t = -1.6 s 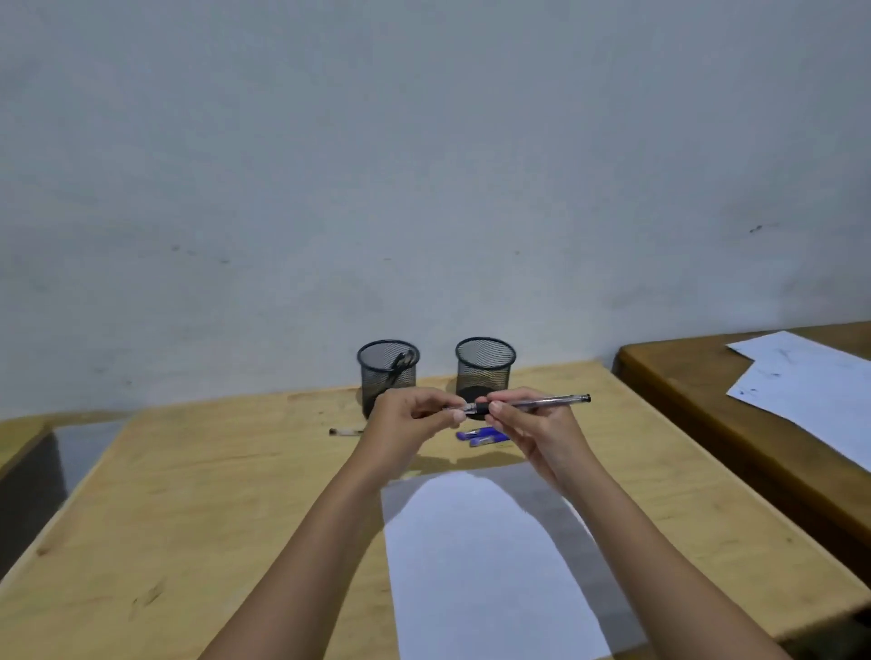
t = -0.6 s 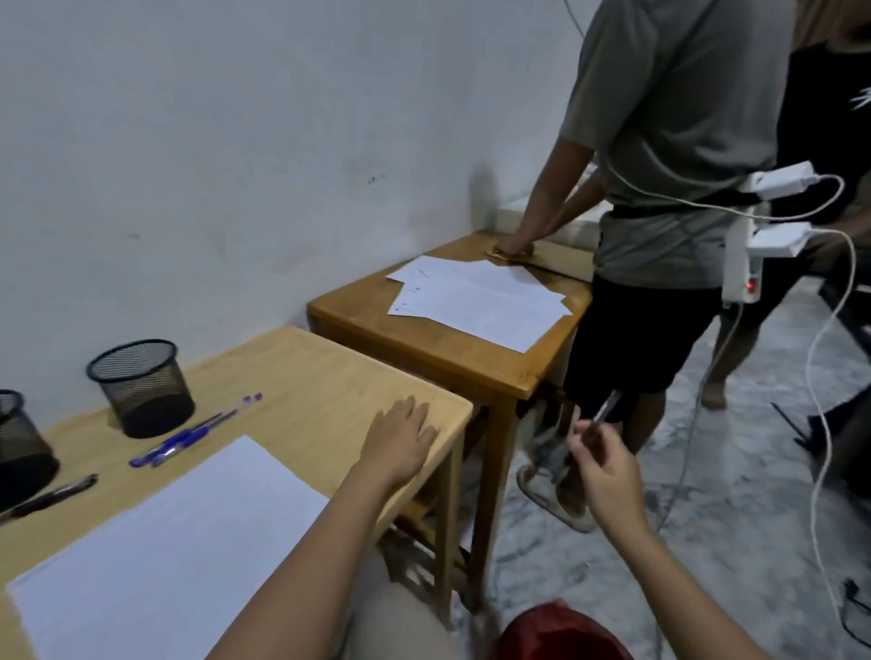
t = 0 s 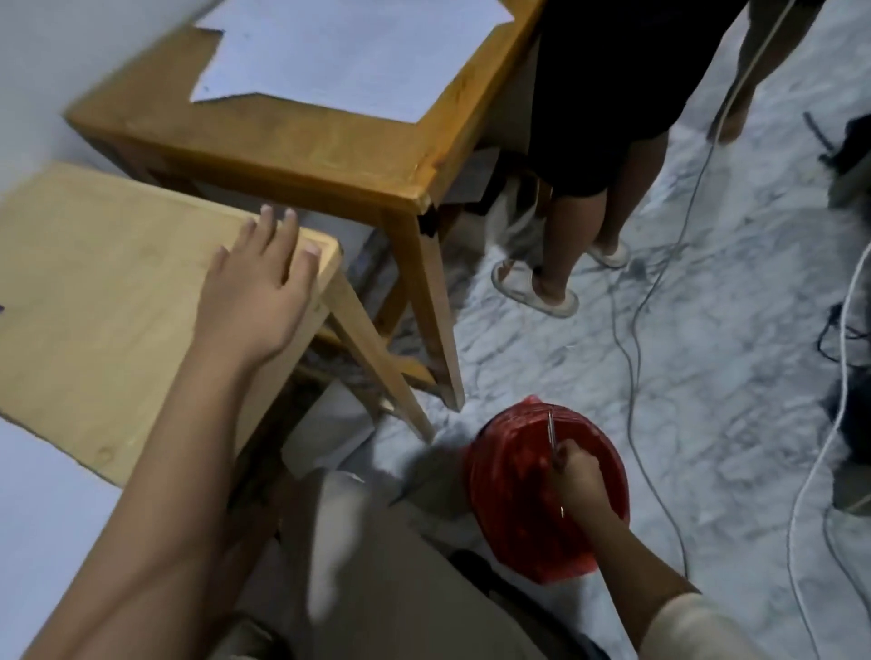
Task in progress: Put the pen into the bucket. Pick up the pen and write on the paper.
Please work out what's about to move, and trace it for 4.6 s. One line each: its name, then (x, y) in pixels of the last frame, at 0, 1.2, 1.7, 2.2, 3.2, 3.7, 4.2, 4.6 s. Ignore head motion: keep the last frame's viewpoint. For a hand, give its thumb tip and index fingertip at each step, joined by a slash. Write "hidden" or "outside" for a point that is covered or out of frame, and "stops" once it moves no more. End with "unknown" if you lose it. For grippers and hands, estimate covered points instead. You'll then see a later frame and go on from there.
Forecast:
left hand: (311, 242)/(292, 204) (285, 268)/(268, 232) outside outside outside outside outside outside
right hand: (543, 461)/(551, 462) (567, 313)/(574, 287) outside outside outside outside outside outside

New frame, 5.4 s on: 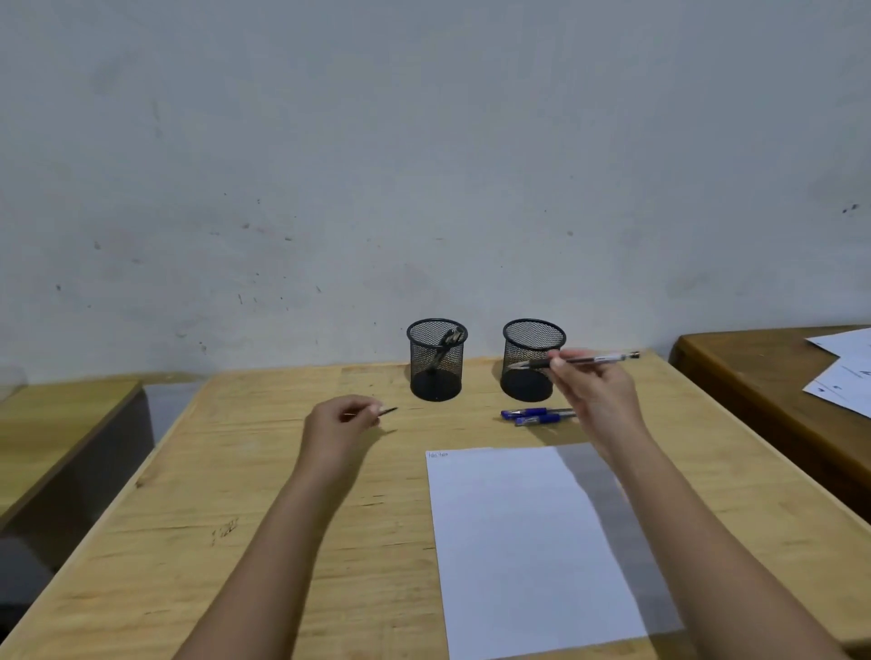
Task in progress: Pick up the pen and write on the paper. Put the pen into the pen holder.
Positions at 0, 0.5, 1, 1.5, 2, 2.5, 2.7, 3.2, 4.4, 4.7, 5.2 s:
black pen: (574, 361) (517, 409) (492, 412) (486, 395) (483, 420) (484, 415) (484, 415) (483, 417) (493, 414) (498, 403) (499, 389)
black pen cap: (378, 412) (404, 435) (396, 436) (396, 436) (396, 436) (396, 436) (396, 436) (396, 436) (403, 436) (411, 426) hidden
left hand: (375, 409)/(381, 408) (404, 432)/(404, 421) (456, 482)/(442, 437) (452, 464)/(439, 418) (453, 483)/(441, 436) (452, 481)/(440, 435) (452, 481)/(440, 435) (452, 481)/(440, 436) (405, 436)/(402, 428) (420, 437)/(424, 427) (453, 410)/(451, 397)
right hand: (553, 367)/(559, 356) (487, 402)/(485, 404) (452, 423)/(467, 418) (455, 420)/(477, 411) (453, 441)/(473, 433) (456, 439)/(473, 431) (454, 439)/(472, 431) (455, 437)/(476, 431) (463, 415)/(461, 408) (465, 413)/(466, 404) (471, 391)/(472, 385)

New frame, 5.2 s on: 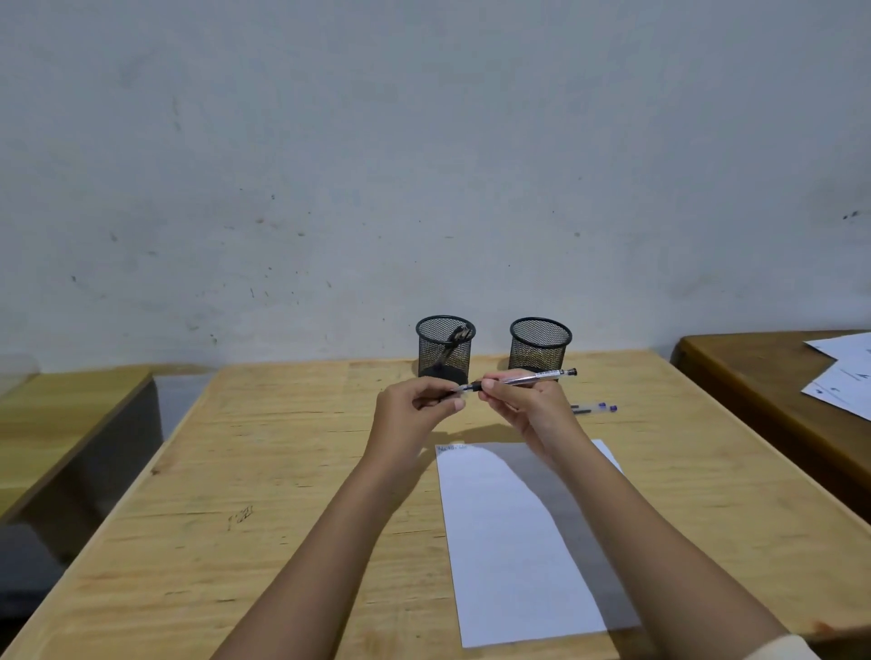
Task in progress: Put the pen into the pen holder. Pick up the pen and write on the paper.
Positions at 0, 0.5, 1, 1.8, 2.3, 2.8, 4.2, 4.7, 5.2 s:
black pen: (510, 382) (502, 378) (522, 371) (468, 349) (512, 286) (475, 314) (460, 341) stops
blue pen: (588, 411) (588, 411) (588, 411) (588, 411) (588, 411) (588, 411) (560, 414) (553, 402) (526, 392)
left hand: (463, 402)/(463, 389) (460, 394)/(457, 376) (478, 390)/(478, 375) (443, 309)/(443, 294) (451, 336)/(417, 318) (452, 341)/(424, 312) (429, 428)/(408, 397) (435, 409)/(419, 397) (472, 384)/(476, 384)
right hand: (481, 385)/(482, 379) (473, 383)/(475, 377) (491, 382)/(492, 373) (478, 390)/(479, 379) (490, 297)/(492, 299) (470, 309)/(465, 322) (571, 419)/(556, 412) (548, 407)/(539, 402) (505, 391)/(500, 385)

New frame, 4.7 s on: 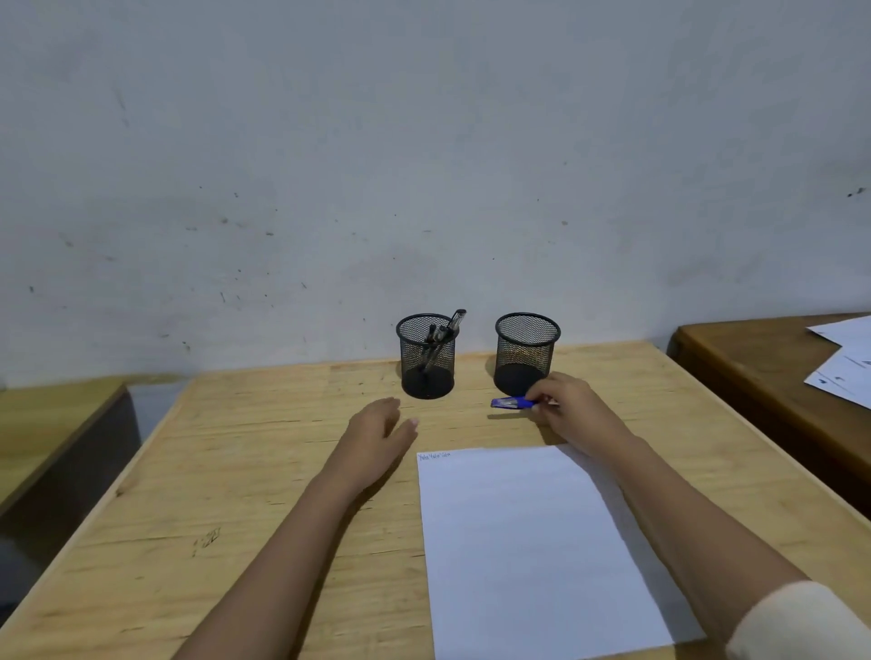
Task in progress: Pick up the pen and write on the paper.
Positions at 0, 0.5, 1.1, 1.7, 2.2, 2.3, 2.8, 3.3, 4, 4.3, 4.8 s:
blue pen: (542, 403) (508, 405) (496, 391) (573, 402) (542, 412) (527, 412) (477, 430) stops
left hand: (416, 416)/(401, 402) (450, 391)/(454, 391) (449, 391)/(452, 387) (390, 437)/(391, 433) (394, 423)/(397, 417) (412, 433)/(415, 425) (452, 488)/(435, 437) stops
right hand: (536, 409)/(527, 403) (487, 396)/(482, 390) (468, 386)/(467, 378) (535, 389)/(542, 386) (496, 412)/(514, 407) (484, 412)/(500, 409) (454, 430)/(479, 426) (459, 441)/(479, 432) stops

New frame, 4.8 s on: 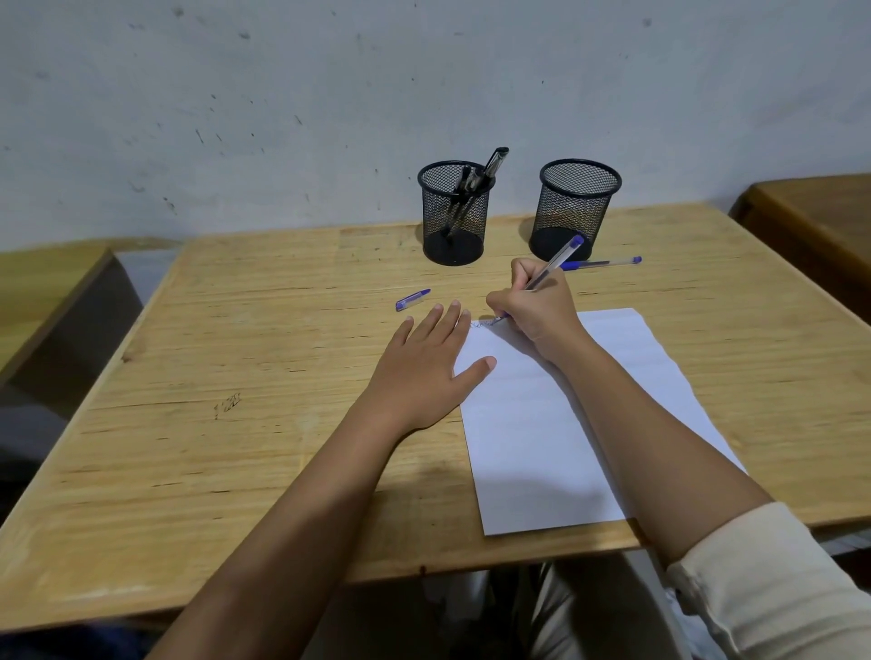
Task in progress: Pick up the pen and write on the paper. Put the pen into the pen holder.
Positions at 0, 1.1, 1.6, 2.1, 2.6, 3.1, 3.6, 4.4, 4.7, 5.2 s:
blue pen: (539, 278) (577, 250) (571, 248) (577, 239) (593, 231) (744, 154) (611, 173) (592, 186) stops
blue pen: (589, 264) (589, 264) (589, 264) (589, 264) (589, 264) (589, 264) (589, 264) (626, 226) (641, 228) (772, 157)
blue pen cap: (412, 299) (418, 298) (461, 268) hidden hidden hidden hidden hidden hidden hidden
left hand: (486, 355)/(466, 305) (416, 295)/(413, 296) (475, 278)/(474, 261) (521, 270)/(523, 253) (543, 225)/(545, 205) (601, 198)/(575, 188) (602, 181)/(548, 154) (544, 289)/(513, 257) (552, 275)/(532, 267) (559, 232)/(563, 216)
right hand: (496, 307)/(522, 298) (522, 249)/(530, 241) (515, 259)/(525, 252) (534, 252)/(540, 242) (617, 255)/(634, 243) (670, 179)/(699, 165) (605, 173)/(604, 168) (598, 262)/(583, 255) (599, 263)/(588, 259) (644, 229)/(646, 216)

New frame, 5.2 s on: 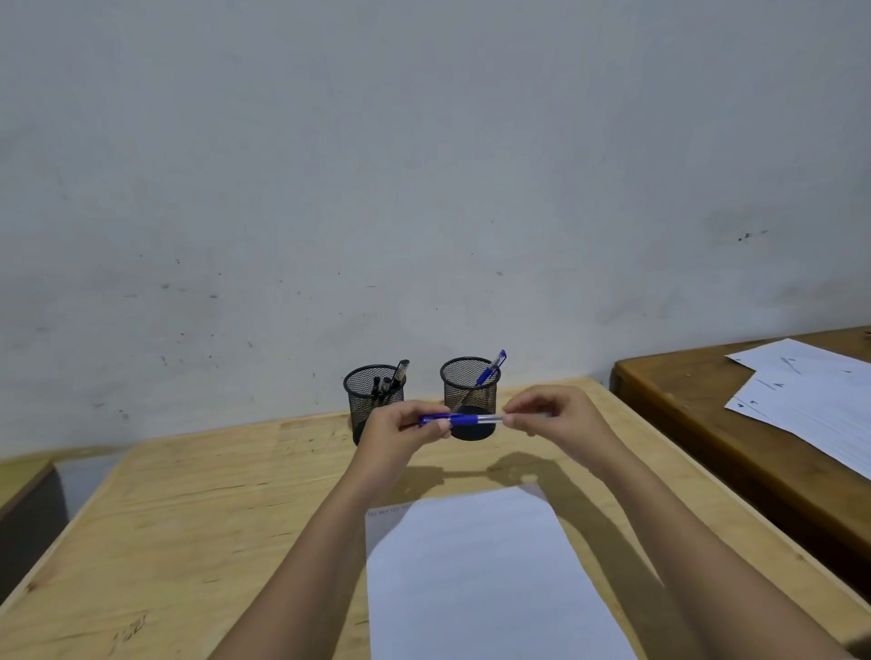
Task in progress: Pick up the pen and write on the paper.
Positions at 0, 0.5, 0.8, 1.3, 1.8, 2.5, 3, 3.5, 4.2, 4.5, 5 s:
blue pen: (483, 419) (473, 415) (446, 428) (428, 422) (433, 426) (476, 449) (443, 462) (435, 477) (426, 476) stops
left hand: (445, 426)/(449, 413) (434, 428)/(439, 413) (410, 445)/(415, 430) (406, 430)/(409, 419) (407, 443)/(412, 434) (337, 496)/(342, 490) (383, 506)/(384, 489) (390, 541)/(398, 498) stops
right hand: (506, 422)/(505, 412) (472, 407)/(469, 403) (449, 420)/(446, 416) (440, 409)/(439, 405) (443, 420)/(440, 412) (478, 434)/(477, 435) (413, 467)/(428, 465) (418, 478)/(439, 477) (418, 489)/(437, 480) stops

